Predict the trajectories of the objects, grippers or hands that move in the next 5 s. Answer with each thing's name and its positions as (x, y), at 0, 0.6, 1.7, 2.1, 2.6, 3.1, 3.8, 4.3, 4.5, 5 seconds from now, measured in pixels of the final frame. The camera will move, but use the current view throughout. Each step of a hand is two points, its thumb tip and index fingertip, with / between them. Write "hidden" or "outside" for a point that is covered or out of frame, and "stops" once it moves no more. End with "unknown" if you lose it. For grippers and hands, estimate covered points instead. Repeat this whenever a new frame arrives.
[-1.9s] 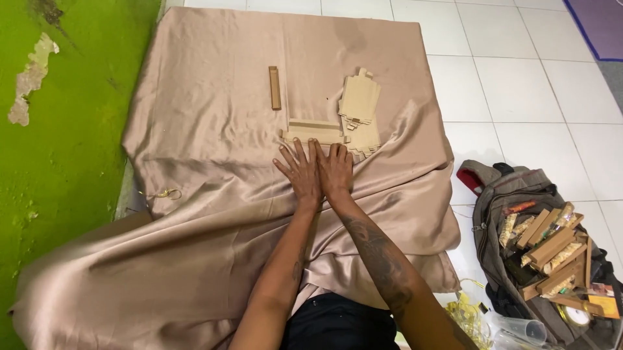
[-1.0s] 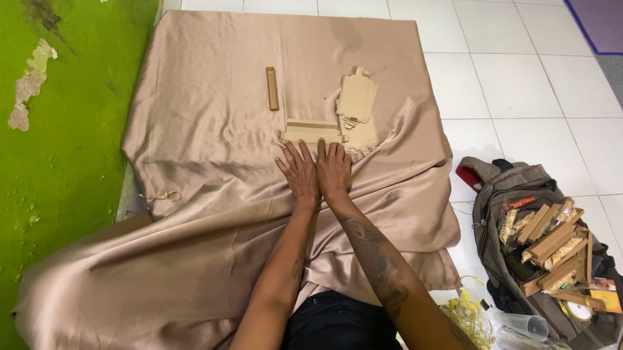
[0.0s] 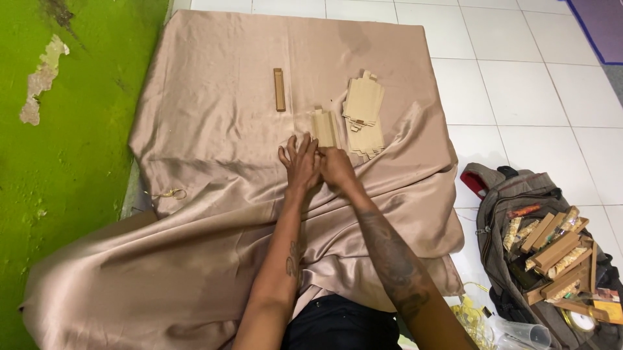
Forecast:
flat brown cardboard box blank: (324, 131) (326, 137) (315, 139) stops
left hand: (317, 157)/(317, 142) (307, 149)/(310, 142) (295, 154)/(302, 144) (308, 153)/(308, 147) (311, 153)/(307, 141) (314, 152)/(294, 142) (315, 151)/(299, 140) (306, 148)/(304, 140) (305, 150)/(302, 147) (313, 154)/(306, 143)
right hand: (319, 160)/(312, 154) (324, 151)/(324, 144) (326, 163)/(312, 147) (322, 162)/(315, 144) (321, 159)/(315, 144) (319, 154)/(329, 141) (323, 157)/(332, 144) (323, 153)/(323, 139) (323, 152)/(324, 144) (316, 158)/(314, 143)

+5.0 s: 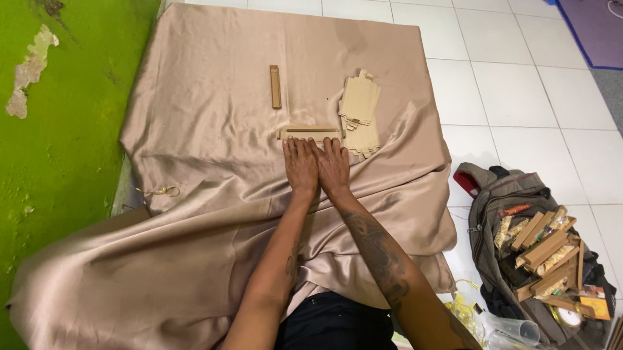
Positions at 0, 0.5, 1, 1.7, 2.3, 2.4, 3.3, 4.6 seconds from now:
left hand: (310, 151)/(303, 140) (308, 150)/(304, 136) (311, 154)/(295, 140) (311, 154)/(291, 141) (317, 158)/(306, 151) (317, 157)/(307, 150) (316, 158)/(305, 141) (318, 162)/(313, 142)
right hand: (314, 155)/(311, 140) (320, 156)/(314, 136) (316, 152)/(324, 139) (314, 153)/(325, 141) (318, 142)/(320, 141) (318, 140)/(319, 142) (317, 148)/(314, 143) (326, 165)/(325, 147)

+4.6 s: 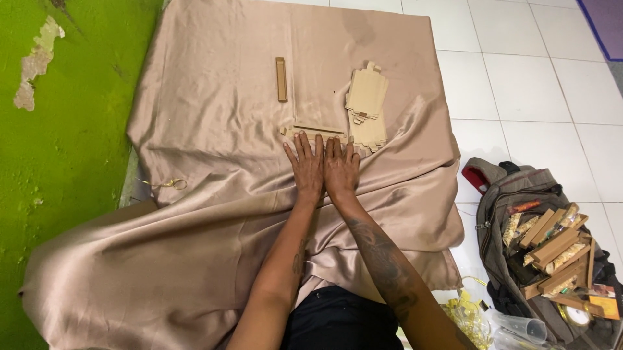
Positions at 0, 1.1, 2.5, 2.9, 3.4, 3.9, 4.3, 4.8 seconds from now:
left hand: (323, 156)/(318, 135) (309, 151)/(305, 133) (320, 150)/(313, 134) (324, 158)/(311, 145) (331, 156)/(315, 139) (329, 159)/(315, 137) (321, 160)/(309, 136) (316, 151)/(315, 136)
right hand: (331, 159)/(330, 141) (321, 154)/(316, 136) (332, 157)/(327, 136) (332, 158)/(328, 147) (327, 132)/(325, 129) (323, 134)/(325, 138) (323, 145)/(323, 148) (324, 146)/(320, 142)

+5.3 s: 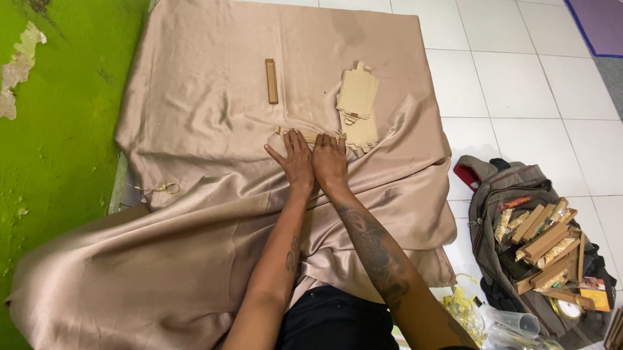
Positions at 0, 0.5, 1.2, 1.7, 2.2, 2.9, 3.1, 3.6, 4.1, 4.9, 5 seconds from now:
left hand: (300, 152)/(298, 135) (307, 152)/(306, 135) (307, 152)/(299, 135) (313, 147)/(297, 136) (313, 152)/(305, 136) (311, 153)/(311, 135) (308, 153)/(304, 138) (294, 150)/(292, 137) (297, 153)/(293, 137) (303, 149)/(298, 132) (305, 148)/(301, 131)

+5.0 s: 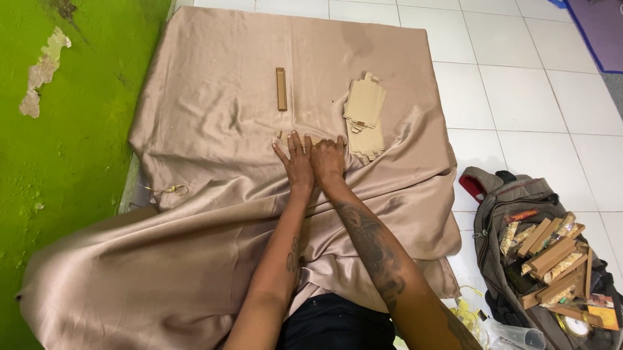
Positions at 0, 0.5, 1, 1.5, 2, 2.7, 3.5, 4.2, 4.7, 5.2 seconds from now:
left hand: (310, 152)/(307, 135) (319, 152)/(299, 137) (311, 153)/(300, 138) (315, 154)/(304, 141) (314, 154)/(303, 139) (308, 176)/(314, 155) (311, 162)/(316, 152) (312, 165)/(303, 136) (311, 163)/(307, 134) (306, 142)/(302, 127)
right hand: (317, 147)/(321, 149) (320, 145)/(327, 140) (325, 141)/(327, 145) (320, 145)/(323, 143) (331, 144)/(324, 133) (330, 175)/(322, 158) (325, 158)/(322, 155) (324, 161)/(318, 149) (322, 168)/(320, 124) (322, 145)/(324, 121)

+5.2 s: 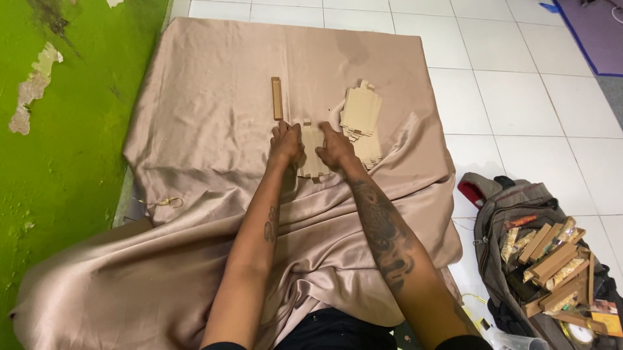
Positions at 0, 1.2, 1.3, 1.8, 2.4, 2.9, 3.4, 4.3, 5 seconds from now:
right hand: (317, 150)/(319, 127) (307, 154)/(311, 131) (310, 153)/(312, 132) (313, 152)/(312, 133) (312, 154)/(312, 130) (310, 148)/(309, 128) (307, 135)/(305, 133) (313, 148)/(308, 133) (313, 148)/(305, 132)

